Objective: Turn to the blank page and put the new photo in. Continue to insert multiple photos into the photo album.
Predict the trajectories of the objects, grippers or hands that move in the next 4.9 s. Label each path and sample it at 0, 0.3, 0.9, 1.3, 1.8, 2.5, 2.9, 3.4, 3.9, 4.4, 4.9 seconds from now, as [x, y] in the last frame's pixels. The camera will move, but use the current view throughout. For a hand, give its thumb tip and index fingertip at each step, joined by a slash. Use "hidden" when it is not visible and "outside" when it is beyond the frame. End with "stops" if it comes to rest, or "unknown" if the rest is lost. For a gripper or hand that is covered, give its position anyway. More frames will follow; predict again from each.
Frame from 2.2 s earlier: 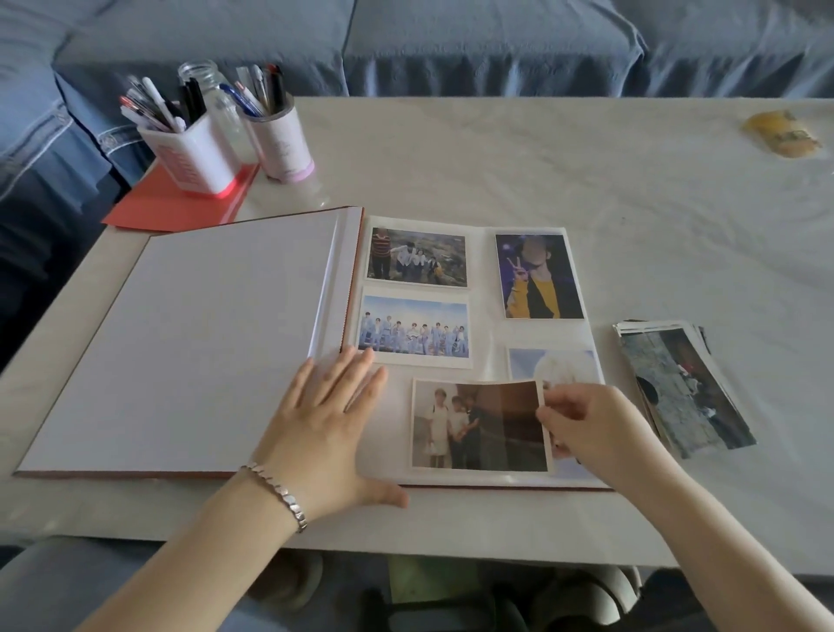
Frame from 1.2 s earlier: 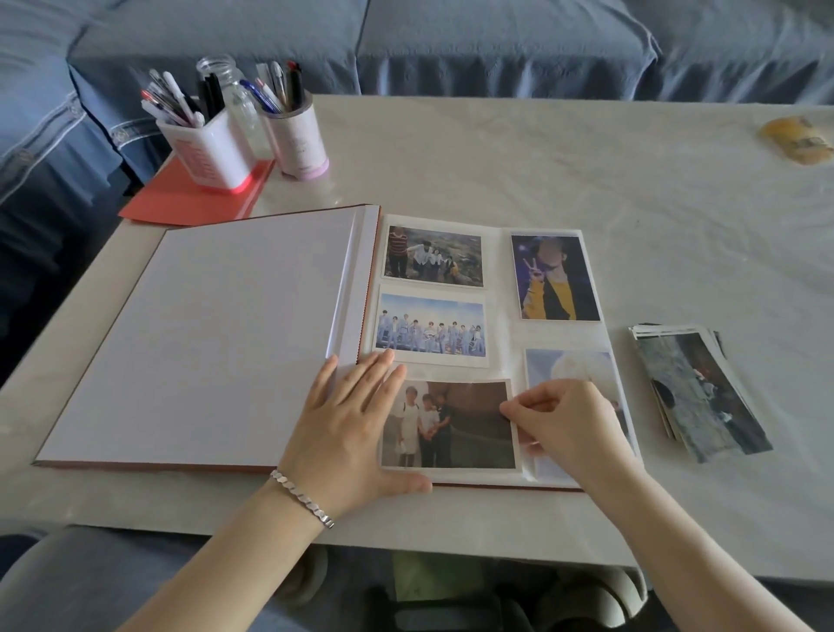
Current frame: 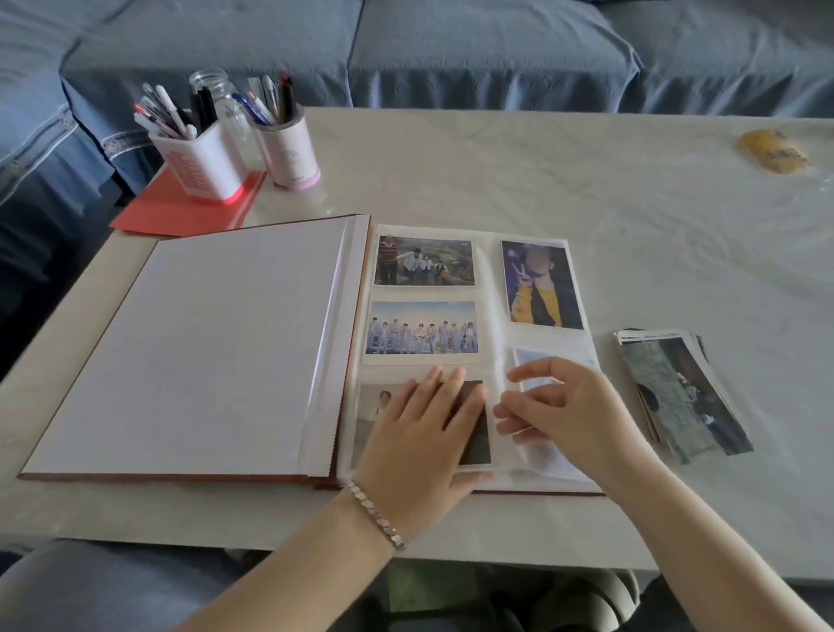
clear plastic photo album page: [486, 352] [489, 349] [371, 255] [222, 283] [249, 329] [245, 335] stops
gray photo of people on a stone bridge: [684, 396] [684, 396] [684, 396] [684, 396] [684, 396] [683, 366] [690, 371] [690, 380] [689, 377] [378, 284] [145, 220]
left hand: [484, 481]/[469, 399] [503, 428]/[498, 389] [303, 282]/[274, 251] [61, 348]/outside [272, 387]/[279, 334] [458, 371]/[454, 359] [495, 361]/[502, 347] [528, 341]/[537, 336] [497, 343]/[507, 343] [371, 294]/[364, 286] [145, 239]/[154, 259]
right hand: [500, 393]/[502, 380] [584, 360]/[604, 348] [357, 279]/[399, 197] [216, 379]/[235, 288] [289, 398]/[321, 318] [636, 385]/[666, 358] [681, 488]/[678, 455] [646, 401]/[656, 418] [663, 393]/[658, 413] [400, 336]/[405, 311] [289, 292]/[292, 239]

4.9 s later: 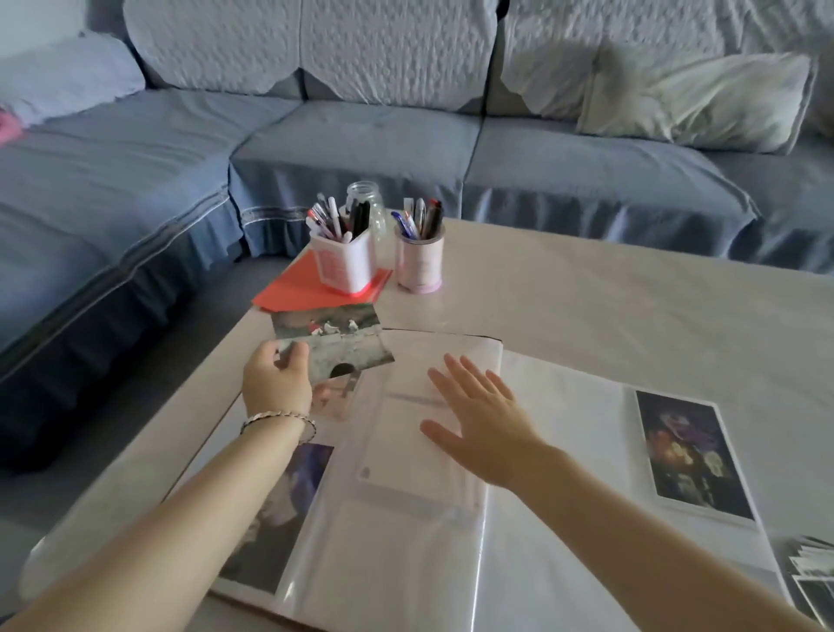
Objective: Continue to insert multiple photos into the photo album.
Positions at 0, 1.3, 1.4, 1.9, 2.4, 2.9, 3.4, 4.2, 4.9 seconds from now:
clear plastic photo album page: [365, 450] [365, 450] [365, 450] [365, 450] [365, 450] [379, 431] [389, 434] [384, 439] [376, 445]
gray photo of people on a stone bridge: [332, 341] [353, 356] [361, 354] [403, 363] [422, 361] [439, 346] [452, 354] [448, 357] [446, 360]
left hand: [302, 339]/[303, 357] [326, 351]/[331, 356] [333, 347]/[338, 352] [365, 345]/[356, 335] [397, 357]/[377, 339] [401, 328]/[397, 319] [390, 335]/[390, 345] [404, 363]/[378, 371] [386, 358]/[369, 365]
right hand: [421, 414]/[428, 356] [421, 415]/[420, 359] [416, 415]/[420, 361] [421, 413]/[467, 352] [421, 417]/[458, 356] [447, 367]/[440, 312] [418, 312]/[409, 311] [394, 319]/[388, 316] [392, 336]/[390, 327]

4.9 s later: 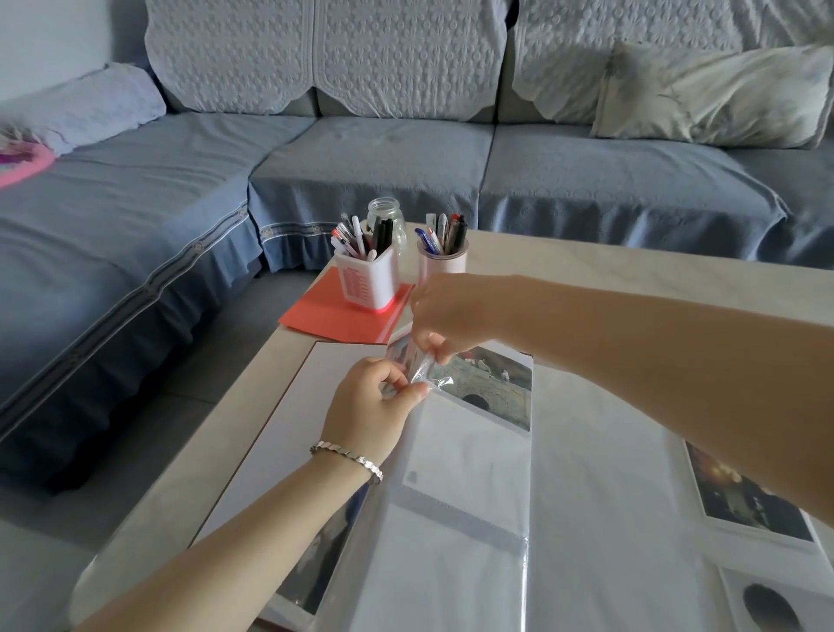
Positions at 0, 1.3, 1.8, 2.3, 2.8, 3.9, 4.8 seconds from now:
clear plastic photo album page: [417, 476] [400, 501] stops
photo of a person in a white shirt: hidden outside outside outside [381, 437] [348, 472] [423, 471]
left hand: [421, 383]/[406, 392] [542, 506]/[521, 442] [557, 512]/[531, 450] [686, 579]/[643, 509] [342, 439]/[330, 409] [324, 474]/[315, 454] [412, 458]/[372, 428]
right hand: [426, 360]/[423, 350] [728, 533]/[693, 503] outside outside/[763, 580] [476, 497]/[464, 431] [440, 487]/[443, 480] [467, 500]/[475, 434]

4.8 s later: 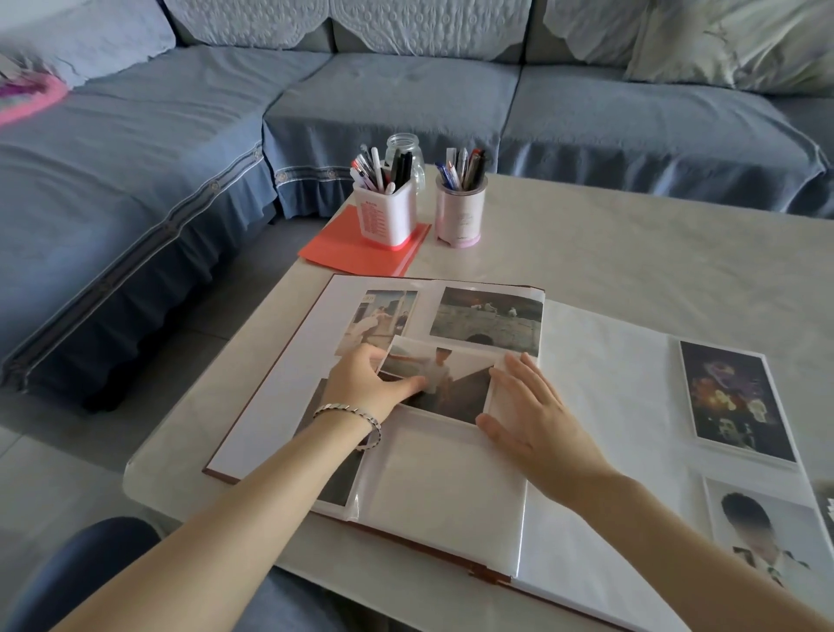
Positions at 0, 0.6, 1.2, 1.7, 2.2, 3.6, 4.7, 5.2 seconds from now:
clear plastic photo album page: [410, 414] [405, 411] [411, 400] [424, 401] [439, 397] [436, 402] [415, 406] [424, 398]
photo of a person in a white shirt: [437, 379] [449, 379] [466, 372] [475, 364] [488, 366] [491, 379] [478, 380] [483, 376]
left hand: [425, 374]/[387, 349] [412, 370]/[395, 352] [419, 345]/[413, 348] [414, 343]/[412, 348] [442, 327]/[437, 334] [439, 342]/[396, 355] [424, 367]/[412, 361] [428, 352]/[428, 351]
right hand: [476, 409]/[485, 355] [491, 401]/[503, 349] [498, 401]/[506, 351] [501, 408]/[504, 356] [494, 385]/[492, 318] [447, 321]/[445, 327] [539, 396]/[531, 357] [528, 415]/[523, 377]

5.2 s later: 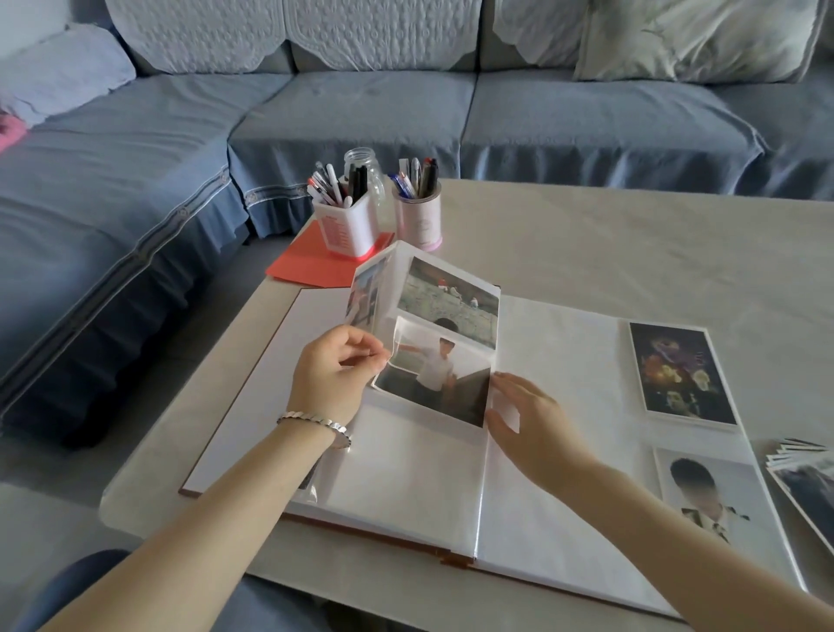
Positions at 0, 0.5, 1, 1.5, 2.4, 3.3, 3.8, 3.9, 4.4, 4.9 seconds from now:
clear plastic photo album page: [384, 397] [367, 401] stops
photo of a dark car: [809, 495] [809, 495] outside outside [570, 438] [263, 422] [288, 465] [285, 462] [298, 471] [351, 472]
left hand: [386, 354]/[383, 352] [498, 421]/[491, 380] [509, 419]/[494, 377] [533, 422]/[514, 398] [499, 404]/[496, 392] [251, 417]/[238, 406] [282, 455]/[279, 446] [277, 449]/[278, 437] [290, 458]/[294, 446] [311, 429]/[313, 414]
right hand: [487, 404]/[482, 370] [579, 439]/[564, 401] [776, 513]/[777, 492] [829, 522]/[827, 543] [594, 428]/[604, 407] [378, 483]/[381, 410] [382, 489]/[378, 409] [383, 488]/[379, 408] [378, 489]/[376, 412] [414, 470]/[419, 413]

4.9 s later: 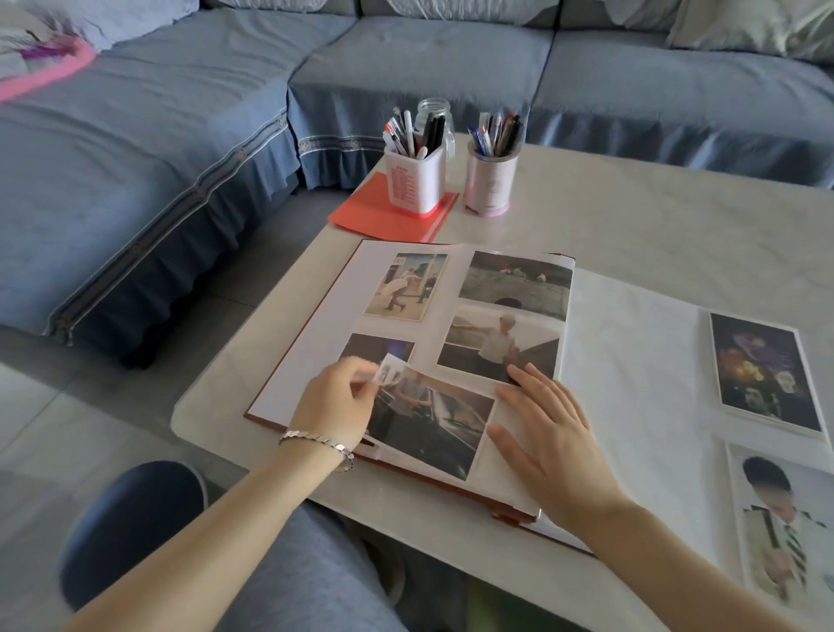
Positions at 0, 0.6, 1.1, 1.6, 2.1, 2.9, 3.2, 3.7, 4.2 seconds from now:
photo of a dark car: [427, 418] [447, 433] [457, 436] [467, 433] [470, 432] [482, 427] [483, 431] [482, 433] [494, 446]
left hand: [376, 374]/[377, 361] [396, 392]/[399, 391] [407, 393]/[407, 407] [423, 402]/[410, 392] [426, 400]/[419, 391] [433, 383]/[431, 369] [434, 414]/[432, 392] [432, 406]/[435, 389] [458, 435]/[463, 408]
right hand: [495, 424]/[486, 374] [512, 430]/[491, 373] [519, 433]/[495, 374] [499, 422]/[490, 373] [512, 424]/[501, 380] [537, 412]/[508, 387] [538, 414]/[509, 388] [535, 414]/[509, 388] [536, 429]/[513, 388]

